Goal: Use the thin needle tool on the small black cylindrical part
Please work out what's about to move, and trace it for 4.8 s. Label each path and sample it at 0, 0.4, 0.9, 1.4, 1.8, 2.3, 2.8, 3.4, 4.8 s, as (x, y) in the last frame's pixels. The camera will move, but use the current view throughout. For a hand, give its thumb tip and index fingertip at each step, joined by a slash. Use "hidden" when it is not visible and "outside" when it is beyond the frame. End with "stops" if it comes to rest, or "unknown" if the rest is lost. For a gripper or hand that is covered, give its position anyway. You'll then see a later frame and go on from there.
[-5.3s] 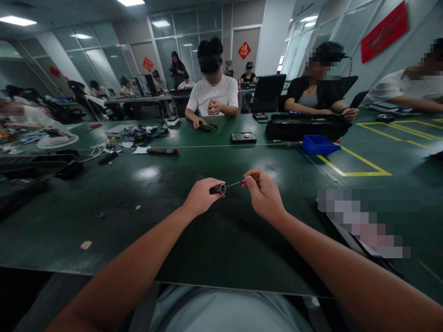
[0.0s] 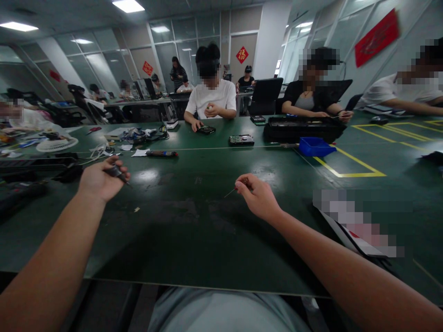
small black cylindrical part with silver rim: (116, 172) (197, 181) (229, 204) (214, 187) (214, 187) (215, 186) (216, 188) (217, 189) (217, 192)
thin needle tool with red handle: (233, 191) (233, 189) (236, 183) (236, 190) (234, 180) (237, 181) (235, 184) stops
left hand: (122, 163)/(124, 159) (199, 177)/(203, 168) (225, 208)/(240, 201) (217, 193)/(222, 183) (219, 192)/(222, 180) (220, 192)/(224, 180) (220, 193)/(224, 181) (221, 194)/(225, 183) (222, 196)/(227, 185)
right hand: (237, 183)/(236, 185) (238, 182)/(237, 183) (242, 179)/(239, 177) (239, 179)/(238, 184) (244, 176)/(242, 175) (246, 175)/(243, 175) (240, 177)/(247, 188) (240, 183)/(238, 183) (245, 177)/(239, 178)

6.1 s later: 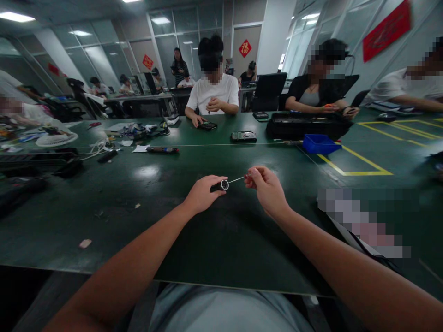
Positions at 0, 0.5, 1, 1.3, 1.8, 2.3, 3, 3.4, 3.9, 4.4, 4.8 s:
small round metal insert: (225, 184) (224, 185) (226, 187) (225, 186) (225, 185) (225, 184) (223, 184) (223, 185) (223, 185) (224, 184) (233, 204)
right hand: (251, 169)/(247, 172) (244, 175)/(244, 177) (247, 175)/(243, 176) (247, 176)/(243, 176) (254, 167)/(248, 174) (254, 167)/(249, 172) (242, 174)/(248, 185) (243, 178)/(240, 177) (248, 176)/(240, 176) (253, 168)/(247, 173) (257, 166)/(254, 173)

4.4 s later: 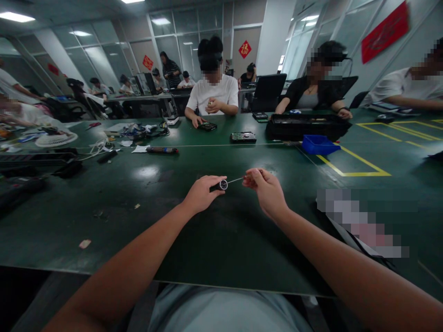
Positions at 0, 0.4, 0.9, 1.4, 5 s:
small black cylindrical part with silver rim: (219, 185) (219, 184) (210, 179) hidden (112, 170)
small round metal insert: (224, 184) (232, 204) (232, 204) (232, 204) hidden
left hand: (223, 191)/(228, 178) (222, 188)/(227, 176) (213, 175)/(217, 172) (232, 200)/(236, 195) (111, 164)/(115, 160)

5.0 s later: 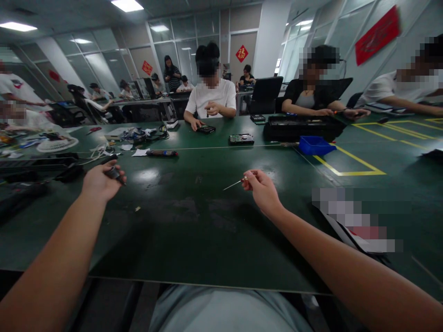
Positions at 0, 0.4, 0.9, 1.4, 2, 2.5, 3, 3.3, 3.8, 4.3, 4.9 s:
small black cylindrical part with silver rim: (113, 173) (180, 172) (229, 197) (215, 185) (216, 187) (216, 187) (215, 185) (216, 188) stops
left hand: (112, 167)/(116, 163) (181, 169)/(186, 158) (233, 199)/(242, 189) (219, 190)/(222, 181) (221, 191)/(225, 179) (221, 191)/(225, 179) (220, 190)/(223, 178) (221, 192)/(225, 179) stops
right hand: (247, 172)/(244, 177) (247, 171)/(244, 176) (253, 168)/(250, 172) (248, 170)/(246, 175) (246, 172)/(244, 172) (244, 172)/(243, 175) (238, 180)/(238, 180) (241, 176)/(237, 182) (240, 178)/(235, 182) (244, 176)/(238, 175) (245, 172)/(242, 175)

